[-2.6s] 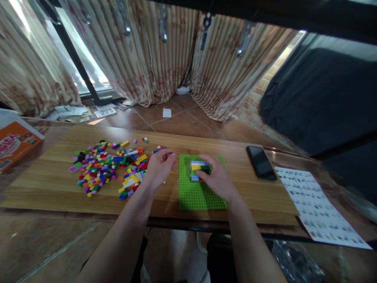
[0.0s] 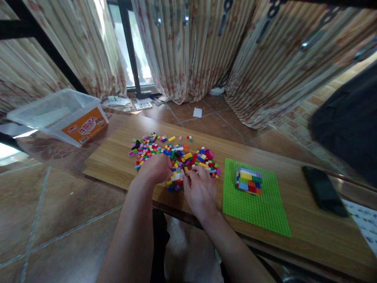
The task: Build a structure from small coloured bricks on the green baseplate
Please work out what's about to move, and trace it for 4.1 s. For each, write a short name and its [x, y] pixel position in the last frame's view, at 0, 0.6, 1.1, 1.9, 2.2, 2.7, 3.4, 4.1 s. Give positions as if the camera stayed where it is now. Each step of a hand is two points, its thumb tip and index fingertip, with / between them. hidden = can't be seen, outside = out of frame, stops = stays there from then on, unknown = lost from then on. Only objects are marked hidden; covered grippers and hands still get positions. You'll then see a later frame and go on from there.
long white brick: hidden [183, 178] [186, 175] [217, 167] [220, 162] [228, 164] [228, 167] [238, 168]
right hand: [186, 175]/[185, 175] [177, 181]/[184, 177] [180, 178]/[186, 174] [223, 161]/[213, 163] [219, 163]/[213, 165] [226, 161]/[221, 164] [218, 162]/[215, 169] [226, 159]/[222, 167]

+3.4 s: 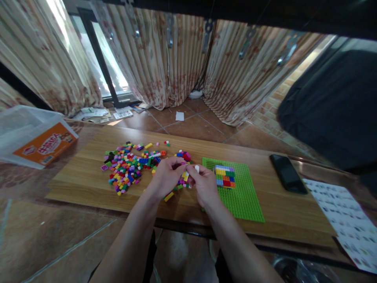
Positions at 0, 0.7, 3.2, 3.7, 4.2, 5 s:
long white brick: [197, 168] [206, 168] hidden hidden [312, 211] [234, 189]
left hand: [189, 166]/[190, 169] [187, 162]/[185, 163] [213, 178]/[218, 176] [218, 178]/[223, 176] [213, 178]/[219, 169] [217, 171]/[215, 169]
right hand: [188, 165]/[188, 172] [196, 161]/[195, 168] unknown

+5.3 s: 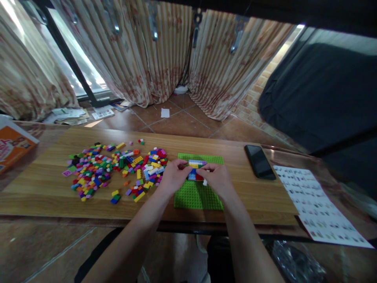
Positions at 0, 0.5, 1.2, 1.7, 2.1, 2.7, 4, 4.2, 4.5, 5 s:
long white brick: [205, 182] [205, 183] [204, 177] [203, 179] [202, 181] [205, 167] [201, 167] [193, 167] [171, 172] [161, 182]
left hand: [191, 168]/[190, 165] [192, 168]/[190, 165] [191, 168]/[188, 165] [193, 169]/[190, 163] [191, 170]/[189, 164] [187, 162]/[188, 162] [194, 169]/[195, 164] [189, 168]/[192, 168] [170, 160]/[174, 164] [117, 164]/[118, 159]
right hand: [196, 169]/[198, 172] [196, 169]/[200, 173] [200, 167]/[203, 172] [198, 169]/[200, 173] [198, 169]/[200, 175] [210, 159]/[207, 165] [199, 170]/[201, 162] [191, 170]/[192, 164] [173, 176]/[173, 174] [161, 188]/[160, 184]

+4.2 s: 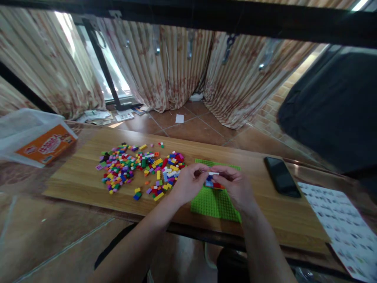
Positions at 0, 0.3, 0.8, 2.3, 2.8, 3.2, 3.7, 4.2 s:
long white brick: [214, 174] [191, 176] [179, 185] hidden hidden hidden hidden hidden
left hand: [209, 173]/[212, 174] [191, 164]/[194, 169] [141, 163]/[141, 159] [206, 188]/[208, 180] [207, 183]/[205, 179] [208, 184]/[208, 182] [208, 180]/[208, 179] [210, 178]/[208, 180]
right hand: [212, 176]/[212, 170] [193, 179]/[193, 178] [179, 190]/[178, 186] [206, 189]/[204, 183] [215, 187]/[213, 182] [217, 185]/[217, 183] [217, 183]/[216, 184] [216, 181]/[215, 183]

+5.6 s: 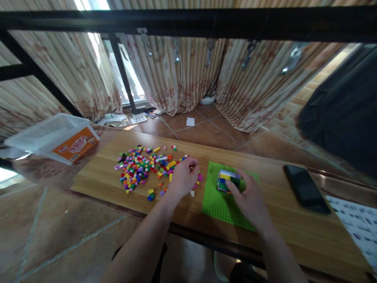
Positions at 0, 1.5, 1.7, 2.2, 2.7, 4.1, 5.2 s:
yellow brick: hidden [229, 177] [238, 181] [237, 182] [241, 182] [234, 187] [234, 189]
left hand: [196, 167]/[200, 166] [228, 178]/[229, 177] [235, 182]/[237, 180] [234, 181]/[234, 179] [224, 176]/[225, 177] [219, 181]/[216, 177] [221, 181]/[218, 181]
right hand: [228, 182]/[234, 171] [228, 187]/[231, 172] [231, 187]/[231, 175] [232, 188]/[230, 179] [236, 188]/[235, 178] [236, 191]/[236, 182] [232, 187]/[230, 189]

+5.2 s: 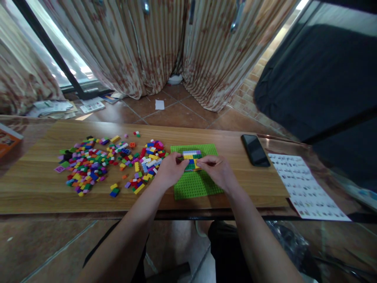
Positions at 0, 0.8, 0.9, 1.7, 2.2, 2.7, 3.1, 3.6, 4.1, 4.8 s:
left hand: [187, 160]/[185, 161] [194, 157]/[184, 156] [194, 157]/[184, 156] [193, 157]/[182, 153] [192, 160]/[187, 157] [179, 152]/[180, 149] [123, 149]/[127, 145] [118, 160]/[127, 156] [128, 158]/[135, 155] [132, 155]/[137, 154]
right hand: [196, 163]/[195, 166] [196, 162]/[195, 164] [196, 162]/[195, 164] [201, 158]/[204, 169] [207, 153]/[206, 158] [201, 148]/[201, 147] [159, 169]/[157, 165] [155, 173]/[150, 170] stops

